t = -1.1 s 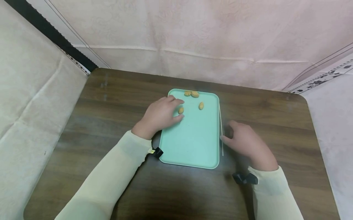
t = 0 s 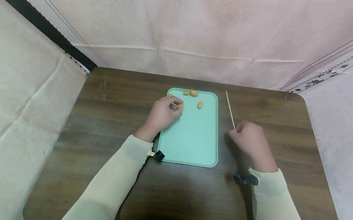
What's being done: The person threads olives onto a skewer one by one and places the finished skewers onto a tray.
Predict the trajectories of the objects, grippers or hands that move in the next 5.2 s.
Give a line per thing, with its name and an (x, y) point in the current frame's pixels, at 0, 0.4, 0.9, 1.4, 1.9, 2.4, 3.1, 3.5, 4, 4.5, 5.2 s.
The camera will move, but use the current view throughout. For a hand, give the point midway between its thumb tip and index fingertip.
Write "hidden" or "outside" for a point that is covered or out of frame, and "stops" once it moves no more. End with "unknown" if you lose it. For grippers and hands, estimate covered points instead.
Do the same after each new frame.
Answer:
wooden skewer: (231, 114) (222, 110) (201, 120) (196, 121) (196, 121) (193, 121) (193, 119) (195, 118) (194, 115) (196, 115) (203, 107)
yellow-green olive: (180, 106) (182, 103) (175, 99) (172, 97) (172, 97) (173, 98) (182, 106) (191, 113) (199, 122) (203, 125) (210, 117)
left hand: (181, 107) (182, 104) (175, 99) (171, 96) (171, 97) (172, 100) (182, 107) (190, 115) (199, 124) (204, 127) (172, 95)
right hand: (233, 133) (231, 127) (214, 138) (211, 140) (211, 141) (205, 140) (202, 136) (203, 134) (202, 131) (205, 130) (213, 121)

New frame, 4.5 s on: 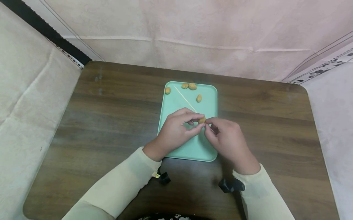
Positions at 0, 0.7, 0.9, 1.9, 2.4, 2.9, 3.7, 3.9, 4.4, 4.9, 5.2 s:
wooden skewer: (195, 110) (202, 101) (202, 102) (198, 108) (196, 110) (193, 113) (192, 114) (194, 111) (195, 111) (202, 109) (213, 101)
yellow-green olive: (202, 120) (210, 112) (208, 112) (209, 120) (207, 122) (204, 124) (198, 122) (200, 120) (201, 120) (208, 117) (218, 110)
yellow-green olive: (168, 90) hidden hidden (172, 86) (169, 88) (172, 92) (184, 105) (189, 106) (196, 112) (202, 111) (214, 104)
left hand: (203, 122) (170, 89) (167, 92) (173, 87) (169, 88) (172, 92) (184, 104) (190, 108) (197, 114) (199, 111) (196, 101)
right hand: (204, 126) (213, 116) (212, 117) (212, 124) (210, 126) (207, 129) (201, 128) (202, 126) (204, 126) (213, 122) (221, 115)

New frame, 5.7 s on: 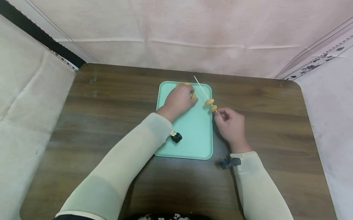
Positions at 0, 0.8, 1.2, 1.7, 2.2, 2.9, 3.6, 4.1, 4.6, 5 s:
wooden skewer: (208, 99) (206, 99) (195, 104) (188, 111) (189, 112) (189, 113) (186, 112) (186, 112) stops
yellow-green olive: (214, 108) (212, 109) (204, 114) (199, 121) (199, 122) (199, 122) (194, 122) (193, 120) stops
yellow-green olive: (210, 102) (207, 103) (198, 108) (192, 115) (192, 116) (191, 117) (187, 116) (186, 114) stops
yellow-green olive: (194, 96) (184, 94) (170, 93) (158, 89) (160, 89) (160, 91) (164, 94) (171, 99) (178, 104) (181, 106)
left hand: (193, 98) (184, 94) (171, 93) (160, 90) (159, 91) (160, 92) (164, 96) (172, 100) (180, 105) (182, 108)
right hand: (216, 113) (214, 114) (208, 118) (204, 124) (204, 126) (203, 126) (199, 127) (199, 126) stops

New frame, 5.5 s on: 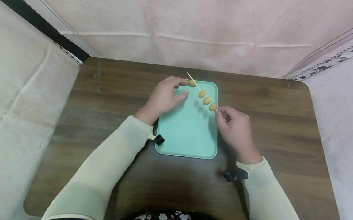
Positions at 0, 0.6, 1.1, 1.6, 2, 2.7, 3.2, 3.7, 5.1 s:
wooden skewer: (206, 97) (208, 97) (207, 98) (199, 102) (199, 105) stops
yellow-green olive: (212, 107) (215, 106) (214, 106) (209, 110) (209, 113) (209, 113) (209, 114) stops
yellow-green olive: (207, 101) (210, 100) (208, 101) (203, 106) (202, 109) (202, 109) (202, 109) (199, 110) (199, 108)
yellow-green olive: (202, 94) (204, 95) (202, 95) (196, 101) (195, 104) (195, 104) (194, 105) stops
yellow-green olive: (185, 82) (186, 82) (184, 83) (177, 87) (172, 85) (173, 87) (173, 86) (172, 86) (186, 96)
left hand: (187, 88) (185, 83) (183, 83) (177, 87) (173, 86) (173, 87) (173, 86) (171, 87) (186, 97)
right hand: (216, 112) (217, 110) (216, 110) (213, 113) (212, 116) (212, 117) (212, 118) (210, 119) (210, 119)

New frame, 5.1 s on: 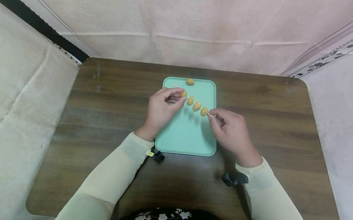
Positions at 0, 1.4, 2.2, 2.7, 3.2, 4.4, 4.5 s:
wooden skewer: (196, 105) (215, 99) (216, 100) (212, 102) (207, 105) (203, 108) (203, 108)
yellow-green olive: (204, 112) (224, 108) (225, 109) (221, 111) (218, 114) (216, 118) (216, 118)
yellow-green olive: (197, 106) (218, 102) (219, 103) (215, 105) (210, 109) (208, 113) (208, 114)
yellow-green olive: (190, 101) (212, 96) (213, 97) (208, 99) (203, 103) (200, 108) (200, 108)
yellow-green olive: (184, 94) (207, 90) (208, 92) (202, 93) (196, 98) (193, 103) (192, 104)
yellow-green olive: (190, 82) (190, 82) (190, 80) (183, 79) (179, 83) (173, 87) (172, 87)
left hand: (184, 95) (188, 81) (190, 81) (182, 77) (178, 83) (172, 89) (172, 89)
right hand: (208, 117) (227, 112) (227, 113) (225, 115) (221, 118) (218, 122) (218, 122)

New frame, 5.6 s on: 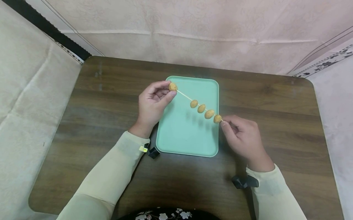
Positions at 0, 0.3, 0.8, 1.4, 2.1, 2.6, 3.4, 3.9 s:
wooden skewer: (204, 109) (201, 108) (197, 108) (195, 106) (193, 107) (193, 106) (187, 110) (186, 111)
yellow-green olive: (217, 119) (215, 119) (209, 119) (207, 116) (205, 118) (203, 118) (196, 121) (195, 122)
yellow-green olive: (209, 114) (207, 114) (201, 113) (200, 111) (197, 112) (196, 111) (189, 115) (188, 115)
yellow-green olive: (201, 108) (199, 108) (193, 108) (192, 105) (190, 106) (189, 105) (183, 108) (182, 109)
yellow-green olive: (194, 104) (191, 103) (186, 102) (185, 100) (183, 101) (183, 99) (176, 102) (176, 103)
yellow-green olive: (173, 87) (172, 87) (167, 88) (167, 89) (167, 88) (168, 85) (164, 88) (165, 91)
left hand: (171, 88) (170, 90) (166, 91) (166, 92) (166, 92) (165, 85) (162, 87) (163, 90)
right hand: (221, 123) (218, 124) (211, 124) (209, 121) (207, 122) (206, 123) (199, 126) (197, 127)

